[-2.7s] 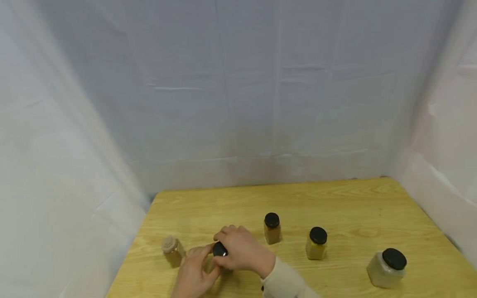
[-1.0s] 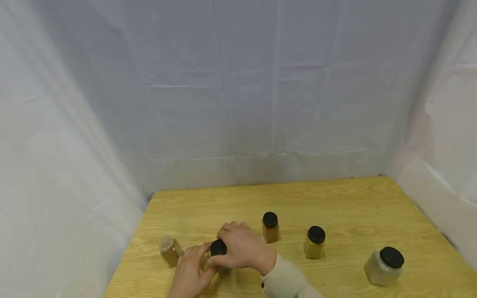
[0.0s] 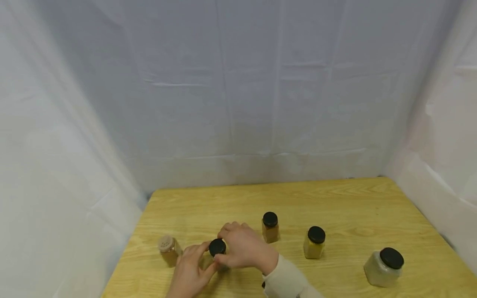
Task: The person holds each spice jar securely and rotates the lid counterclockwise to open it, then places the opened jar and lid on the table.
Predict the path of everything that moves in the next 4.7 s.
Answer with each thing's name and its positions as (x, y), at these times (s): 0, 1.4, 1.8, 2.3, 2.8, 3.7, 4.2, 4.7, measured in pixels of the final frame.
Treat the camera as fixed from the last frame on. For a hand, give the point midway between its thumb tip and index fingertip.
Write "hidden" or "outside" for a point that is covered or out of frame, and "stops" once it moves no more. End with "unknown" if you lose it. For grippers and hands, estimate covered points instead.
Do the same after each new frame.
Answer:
black lid of gray spice jar: (217, 247) (216, 248) (217, 247) (216, 247) (223, 249) (236, 289) stops
left hand: (213, 248) (211, 248) (213, 248) (210, 248) (212, 248) (214, 244) (239, 225) (258, 227)
right hand: (211, 246) (206, 246) (213, 246) (207, 246) (214, 247) (224, 284) (250, 226) (261, 217)

